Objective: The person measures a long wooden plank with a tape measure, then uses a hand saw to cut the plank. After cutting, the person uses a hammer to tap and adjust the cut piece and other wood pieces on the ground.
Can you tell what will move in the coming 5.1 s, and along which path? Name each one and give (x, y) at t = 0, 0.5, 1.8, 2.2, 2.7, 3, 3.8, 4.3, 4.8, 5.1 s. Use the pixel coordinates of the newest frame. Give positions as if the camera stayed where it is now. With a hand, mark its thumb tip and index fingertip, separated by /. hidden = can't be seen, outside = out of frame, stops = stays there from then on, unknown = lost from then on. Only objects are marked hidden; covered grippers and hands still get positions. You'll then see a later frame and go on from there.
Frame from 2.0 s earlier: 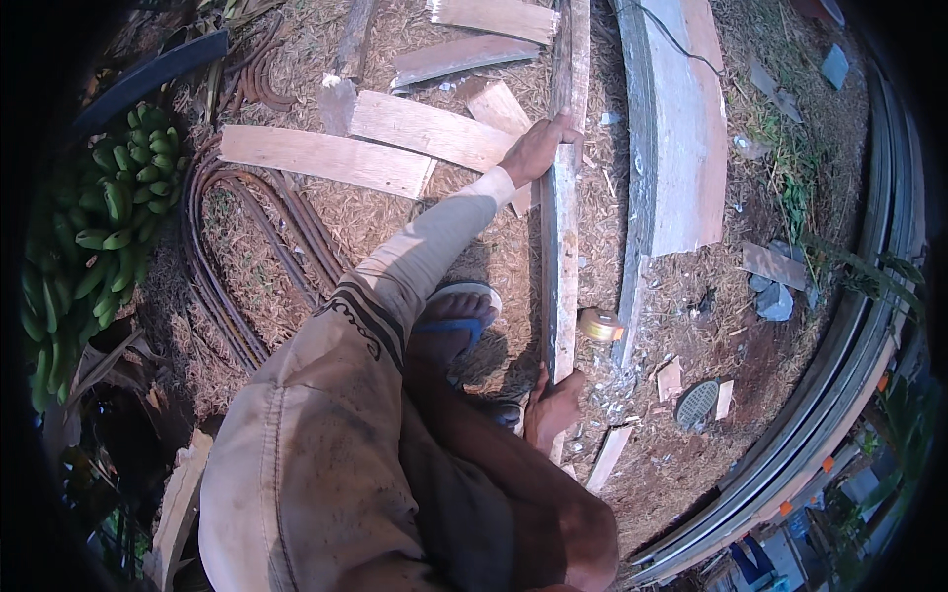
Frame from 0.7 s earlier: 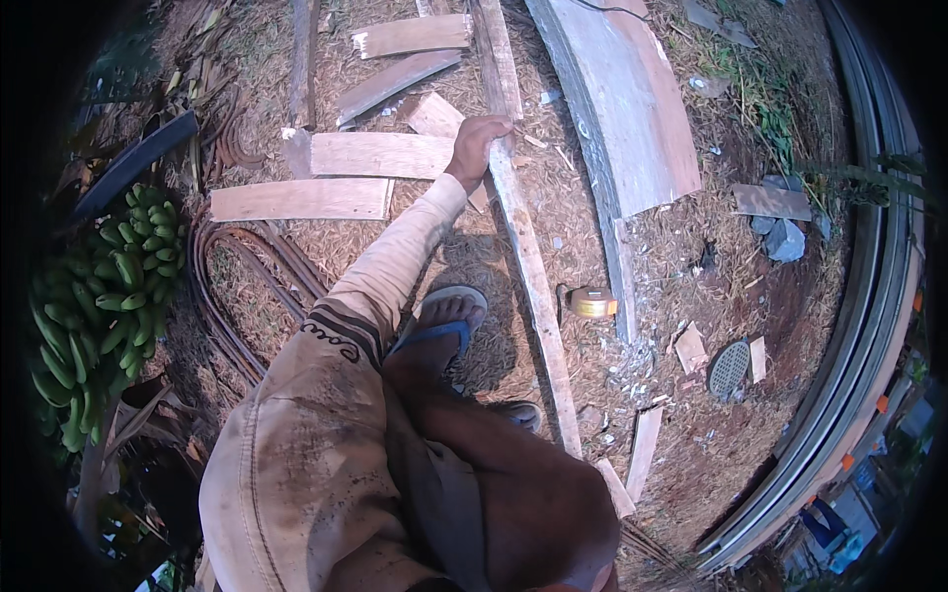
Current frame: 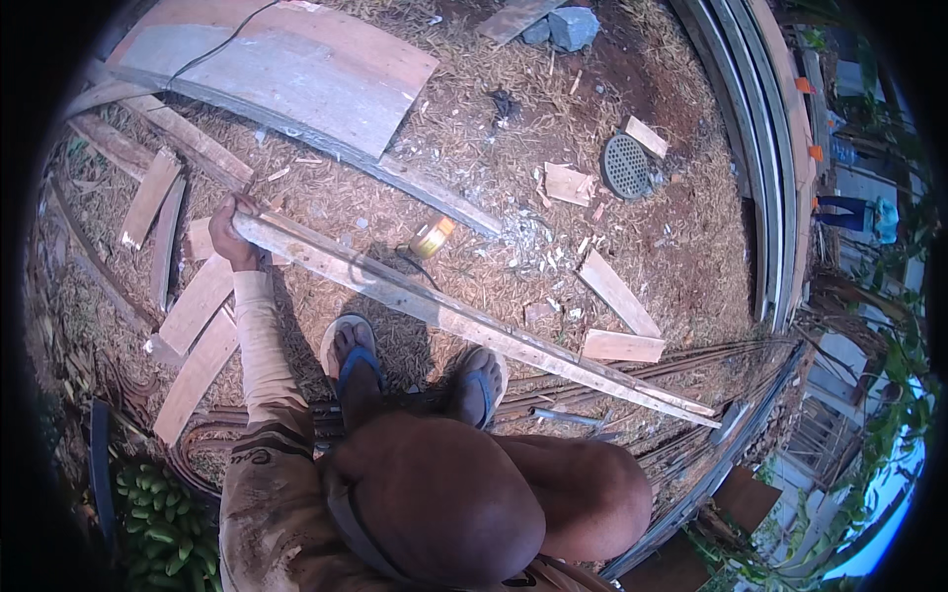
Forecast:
long wooden beam pair: (441, 312) (476, 331) (455, 276) (450, 276) (451, 277) (453, 279) (456, 283) (439, 282) (460, 316) (460, 316)
claw hammer with blue handle: (570, 419) (570, 419) (410, 280) (402, 282) (374, 279) (561, 239) (442, 247) (386, 283) (579, 312) (616, 347)
left hand: (227, 205)/(243, 212) (204, 191)/(216, 196) (273, 187)/(278, 182) (265, 183)/(274, 184) (263, 184)/(274, 186) (260, 188)/(275, 193) (262, 186)/(272, 187) (254, 190)/(269, 198) (251, 207)/(247, 191) (441, 343)/(464, 312)
right hand: (523, 444)/(533, 439) (525, 469)/(525, 469) (450, 331)/(458, 324) (429, 327)/(447, 316) (432, 318)/(454, 314) (528, 328)/(507, 316) (447, 326)/(464, 314) (429, 306)/(449, 303) (562, 361)/(578, 374) (588, 389)/(607, 378)

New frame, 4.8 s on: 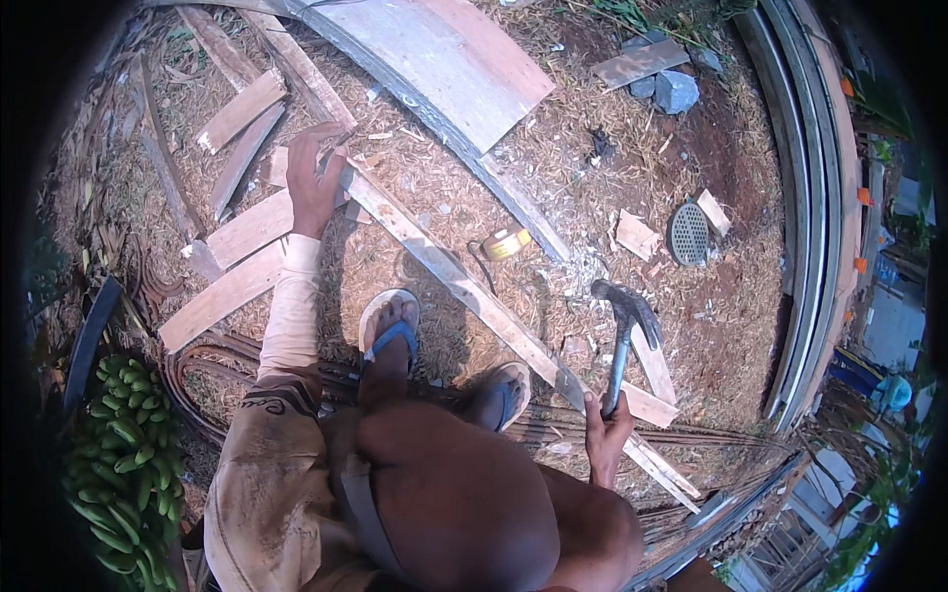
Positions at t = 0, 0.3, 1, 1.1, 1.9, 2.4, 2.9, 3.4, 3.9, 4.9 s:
long wooden beam pair: (496, 317) (496, 317) (522, 333) (528, 318) (482, 224) (534, 263) (537, 265) (552, 275) stops
claw hammer with blue handle: (621, 352) (638, 398) (619, 381) (625, 366) (539, 204) (596, 240) (640, 290) (637, 289) (626, 290) (626, 291)
left hand: (351, 153)/(351, 138) (485, 344)/(517, 321) (480, 296)/(506, 284) (468, 261)/(498, 250) (332, 123)/(349, 98) (333, 126)/(348, 101) (425, 184)/(486, 125) (551, 284)/(564, 256) (549, 283)/(564, 261) (549, 282)/(571, 261)
right hand: (589, 395)/(600, 412) (599, 432)/(620, 426) (599, 420)/(618, 417) (602, 407)/(621, 403) (539, 277)/(566, 261) (588, 285)/(612, 281) (617, 348)/(636, 336) (622, 345)/(639, 334) stops

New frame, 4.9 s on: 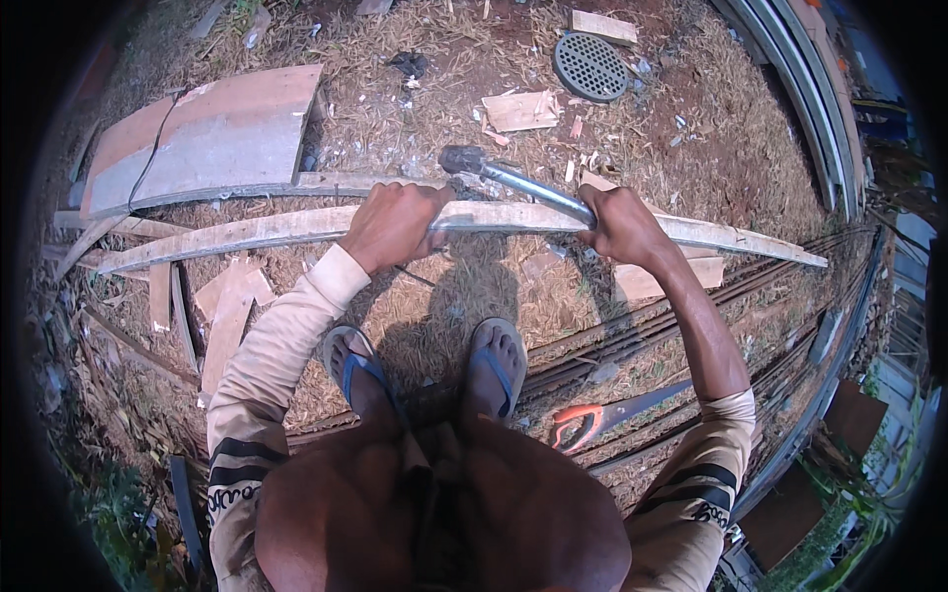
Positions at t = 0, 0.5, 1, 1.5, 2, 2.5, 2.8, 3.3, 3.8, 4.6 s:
long wooden beam pair: (471, 216) (460, 214) (365, 214) (387, 232) (442, 219) (454, 215) (449, 214) (379, 209) (370, 210) (357, 211)
claw hammer with blue handle: (518, 182) (520, 190) (599, 233) (558, 320) (551, 319) stops
left hand: (435, 233)/(444, 196) (442, 233)/(438, 197) (445, 221)/(453, 195) (439, 229)/(450, 206) (432, 222)/(441, 198) (437, 234)/(442, 190) (447, 238)/(451, 192) (466, 238)/(458, 189) (468, 202)/(461, 177) (456, 191)/(448, 177)
right hand: (585, 235)/(591, 213) (587, 232)/(594, 210) (594, 284)/(606, 276) (576, 349)/(587, 342) (461, 287)/(454, 268) (460, 282)/(455, 266) (469, 301)/(466, 279) (506, 187)/(502, 179) (501, 177)/(501, 170) (487, 186)/(489, 171)

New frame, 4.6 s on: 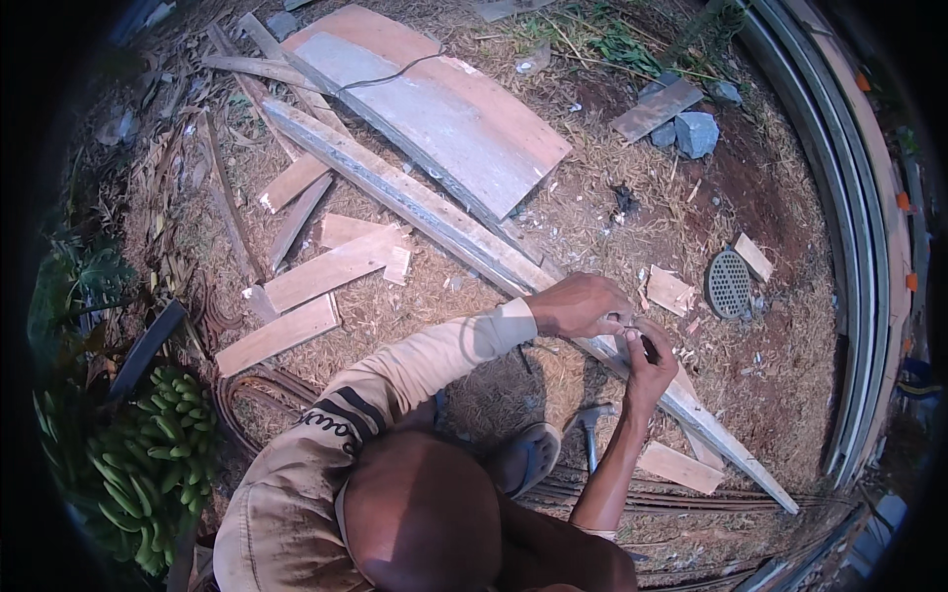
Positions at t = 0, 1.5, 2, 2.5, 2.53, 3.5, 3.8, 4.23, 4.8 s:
long wooden beam pair: (539, 286) (516, 272) (498, 258) (493, 258) (494, 259) (515, 275) (513, 274) (518, 282) (524, 280)
claw hammer with blue handle: (591, 444) (593, 451) (571, 365) (535, 230) (537, 228) (586, 265) (608, 378) (569, 400) (576, 410)
yellow and orange tape measure: (518, 310) (518, 310) (518, 310) (518, 310) (518, 310) (518, 310) (518, 310) (518, 310) (496, 338)
left hand: (617, 328)/(617, 314) (463, 222)/(464, 215) (465, 227)/(471, 213) (471, 230)/(473, 216) (470, 231)/(473, 217) (421, 214)/(434, 198) (417, 229)/(437, 198) (416, 231)/(436, 196) (416, 227)/(439, 189)
right hand: (629, 336)/(636, 326) (587, 464)/(603, 464) (578, 404)/(581, 393) (541, 271)/(551, 252) (542, 272)/(552, 252) (584, 288)/(580, 297) (582, 389)/(594, 401) (553, 411)/(571, 394) (473, 373)/(482, 338)

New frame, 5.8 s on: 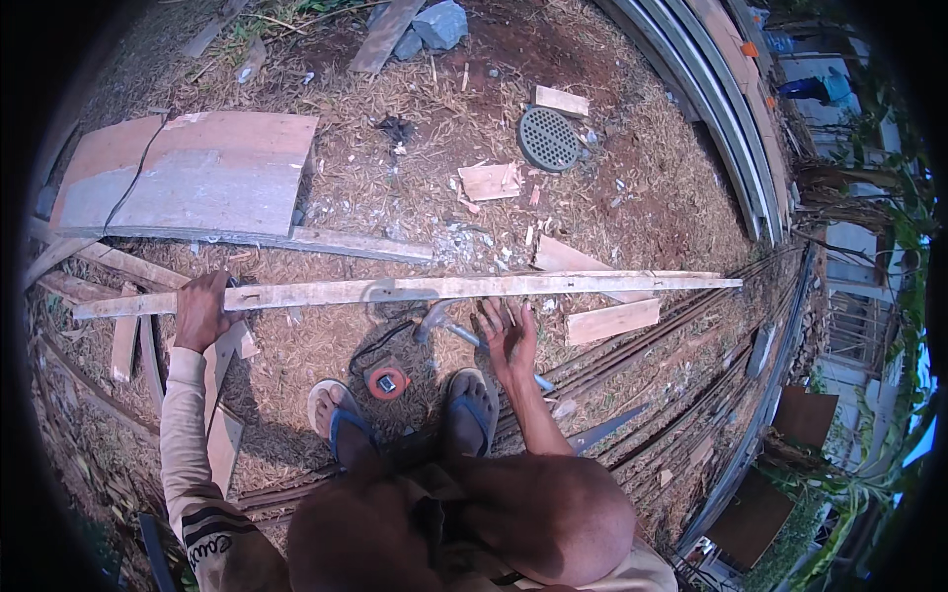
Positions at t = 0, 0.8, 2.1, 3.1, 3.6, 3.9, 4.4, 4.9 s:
long wooden beam pair: (415, 289) (411, 285) (513, 248) (462, 245) (442, 236) (422, 241) (401, 237) (401, 238)
claw hammer with blue handle: (471, 339) (471, 339) (471, 339) (471, 339) (471, 339) (473, 339) (486, 319) (457, 240)
short flat wooden board: (613, 321) (618, 318) (367, 249) stops
left hand: (236, 315)/(221, 286) (236, 314)/(219, 285) (213, 254)/(209, 218) (321, 280)/(300, 248) (348, 259)/(331, 230) (357, 258)/(337, 232) (356, 248)/(359, 207) (357, 253)/(356, 214)
right hand: (524, 304)/(505, 298) (579, 308)/(618, 321) (524, 259)/(499, 252) (614, 243)/(589, 247) (610, 233)/(588, 237) (499, 333)/(508, 314) (498, 342)/(496, 333) (499, 274)/(502, 274)

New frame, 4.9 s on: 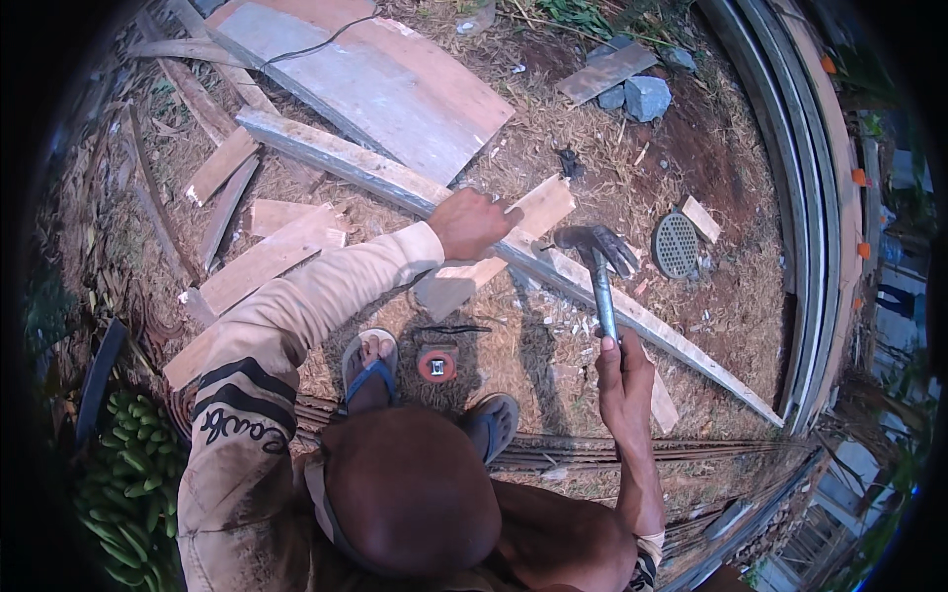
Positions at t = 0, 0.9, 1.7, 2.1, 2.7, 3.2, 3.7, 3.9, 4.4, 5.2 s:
claw hammer with blue handle: (603, 296) (589, 300) (834, 437) (705, 284) (820, 382) (723, 302) (766, 323) (776, 426) (764, 406) (780, 376)
left hand: (486, 245)/(506, 213) (486, 249)/(509, 227) stops
right hand: (610, 339)/(604, 339) (590, 330)/(594, 347) (801, 456)/(770, 412) (696, 337)/(683, 357) (802, 411)/(756, 383) (717, 353)/(683, 368) (744, 370)/(711, 373) (772, 442)/(736, 391) (760, 437)/(722, 386) (738, 402)/(707, 391)

